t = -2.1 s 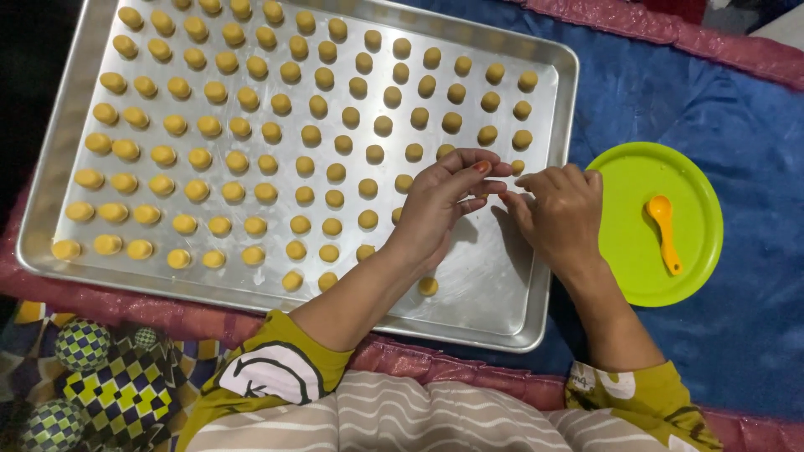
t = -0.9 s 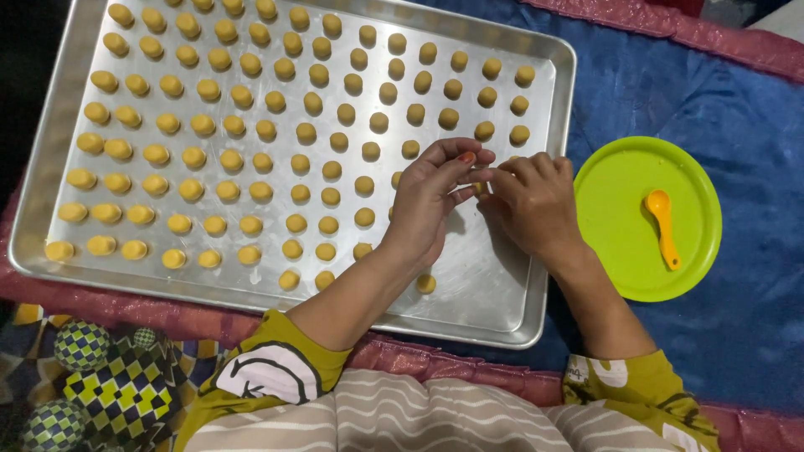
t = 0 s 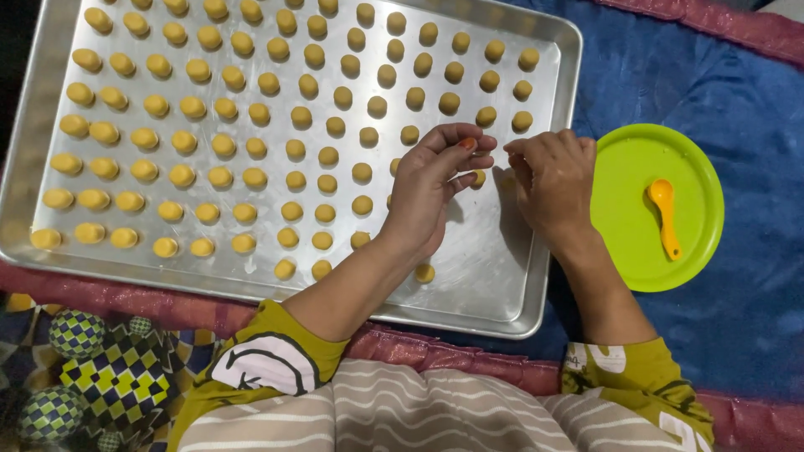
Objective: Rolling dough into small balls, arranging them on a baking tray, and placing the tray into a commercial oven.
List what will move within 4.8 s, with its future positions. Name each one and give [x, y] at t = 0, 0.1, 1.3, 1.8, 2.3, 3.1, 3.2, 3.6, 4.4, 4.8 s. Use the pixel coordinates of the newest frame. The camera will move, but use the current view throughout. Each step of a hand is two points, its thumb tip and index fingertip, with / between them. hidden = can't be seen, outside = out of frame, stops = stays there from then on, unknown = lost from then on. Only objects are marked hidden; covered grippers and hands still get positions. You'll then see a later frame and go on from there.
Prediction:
large metal baking tray: [297, 141] [297, 141] [297, 141] [291, 140] [293, 133] [298, 139] [299, 141] [314, 145] [306, 139] [306, 139]
left hand: [469, 143]/[479, 131] [465, 140]/[476, 128] [530, 207]/[523, 220] [534, 247]/[530, 243] [528, 327]/[526, 306] [505, 387]/[507, 387] [496, 381]/[498, 381] [408, 355]/[415, 360] [276, 134]/[287, 127] [296, 152]/[297, 135]
right hand: [512, 152]/[509, 152] [508, 153]/[503, 150] [504, 211]/[512, 214] [545, 202]/[553, 169] [547, 198]/[543, 169] [558, 198]/[545, 184] [559, 198]/[545, 186] [568, 193]/[558, 190] [522, 187]/[521, 179] [500, 169]/[489, 164]

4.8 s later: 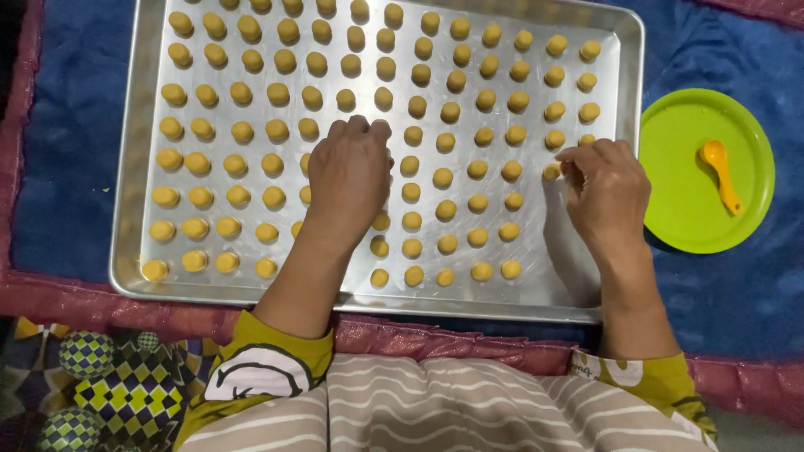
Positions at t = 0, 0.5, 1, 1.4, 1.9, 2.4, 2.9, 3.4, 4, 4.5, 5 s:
yellow dough ball: [335, 192] [335, 192] [335, 192] [335, 192] [335, 192] [335, 192] [335, 192] hidden hidden [436, 228] [442, 229]
left hand: [378, 162]/[379, 145] [373, 163]/[377, 154] [373, 164]/[375, 148] [369, 163]/[374, 163] [406, 164]/[387, 143] [464, 192]/[476, 171] [431, 178]/[432, 159] [340, 201]/[340, 187] [344, 192]/[343, 180] [438, 240]/[447, 211] [455, 241]/[452, 224]
right hand: [572, 162]/[563, 159] [568, 173]/[562, 157] [563, 168]/[558, 158] [573, 158]/[576, 153] [615, 153]/[604, 143] [545, 182]/[554, 182] [537, 220]/[543, 221] [536, 222]/[542, 226] [538, 222]/[542, 225] [490, 238]/[486, 228] [447, 232]/[451, 221]

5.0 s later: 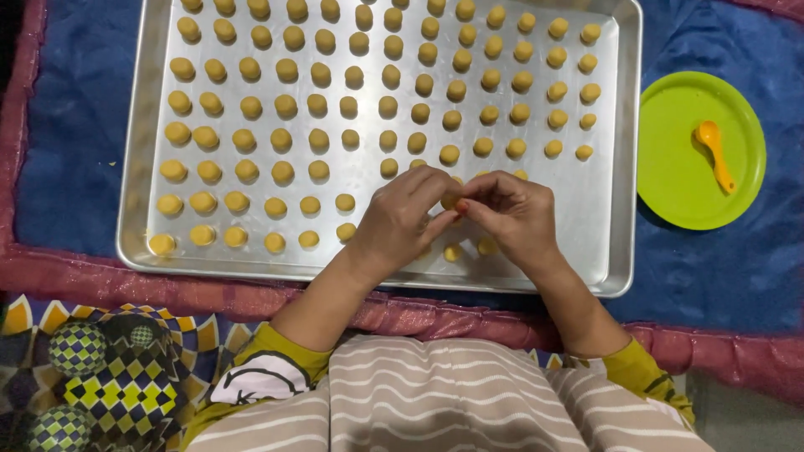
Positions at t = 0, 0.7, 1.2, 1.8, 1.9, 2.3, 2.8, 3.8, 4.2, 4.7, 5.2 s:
yellow dough ball: [451, 201] [456, 176] [505, 181] [606, 180] [604, 178] [637, 174] hidden hidden hidden hidden hidden
yellow dough ball: [583, 152] [584, 150] [585, 149] [582, 161] [582, 162] [580, 173] stops
left hand: [464, 211]/[462, 193] [455, 194]/[464, 177] [479, 191]/[488, 174] [542, 199]/[548, 184] [540, 199]/[548, 186] [553, 186]/[561, 167] [510, 223]/[534, 170] [488, 196]/[533, 118] [471, 235]/[503, 153] [476, 129]/[572, 106] [459, 209]/[489, 145]
right hand: [456, 204]/[460, 192] [547, 163]/[551, 152] [591, 149]/[591, 137] [555, 180]/[558, 175] [554, 180]/[558, 175] [631, 151]/[603, 105] [519, 236]/[541, 115] [461, 311]/[450, 201] [537, 186]/[562, 129] [468, 225]/[507, 130] [515, 209]/[523, 89]

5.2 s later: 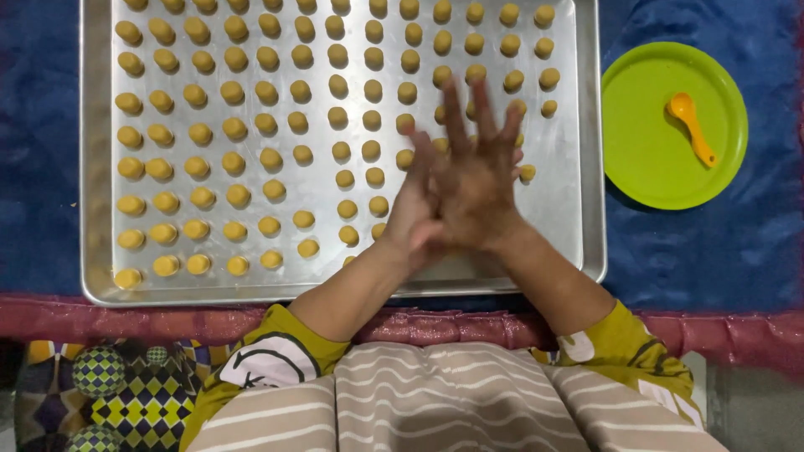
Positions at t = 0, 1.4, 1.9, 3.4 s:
left hand: [401, 226]/[423, 159] [479, 182]/[479, 178] [474, 181]/[475, 177] [307, 191]/[301, 178]
right hand: [449, 224]/[446, 100] [447, 178]/[467, 163] [446, 180]/[458, 162] [524, 183]/[523, 166]

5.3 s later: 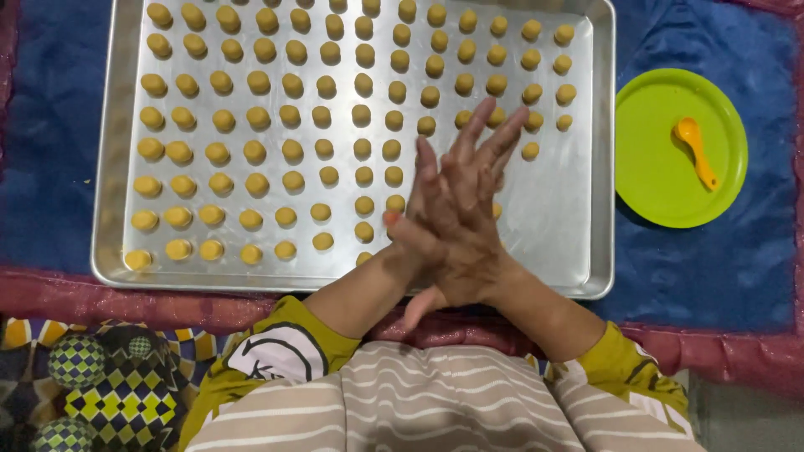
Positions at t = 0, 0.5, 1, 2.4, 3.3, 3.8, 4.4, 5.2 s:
yellow dough ball: hidden hidden hidden [479, 182] [502, 178] [501, 187] [524, 182] [522, 187]
left hand: [431, 139]/[501, 105] [406, 226]/[475, 153] [441, 135]/[525, 122] [459, 136]/[501, 130] [508, 177]/[508, 175] [511, 186]/[506, 180] [470, 148]/[471, 125] [472, 150]/[480, 137]
right hand: [415, 321]/[415, 193] [444, 286]/[446, 164] [438, 287]/[445, 175] [470, 190]/[485, 175] [487, 181]/[504, 162] [489, 192]/[495, 168] [530, 191]/[528, 174] [539, 174]/[541, 167]

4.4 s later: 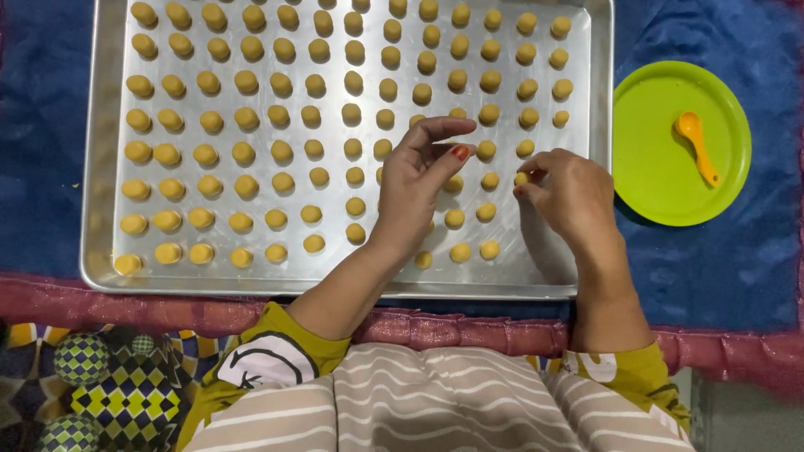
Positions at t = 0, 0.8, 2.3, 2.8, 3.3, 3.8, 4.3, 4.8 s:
large metal baking tray: [352, 128] [352, 128] [352, 128] [334, 131] [346, 117] [355, 118] [353, 121] [341, 115]
left hand: [463, 147]/[463, 123] [464, 149]/[472, 136] [339, 226]/[333, 241] [113, 212]/[56, 179] [82, 196]/[83, 199] [95, 199]/[99, 218] [106, 203]/[93, 204] [99, 183]/[88, 187]
right hand: [528, 189]/[525, 171] [537, 172]/[539, 165] [596, 172]/[610, 174] [608, 212]/[618, 218] [603, 212]/[607, 223] [593, 209]/[602, 234] [592, 215]/[606, 241] [601, 208]/[612, 229]

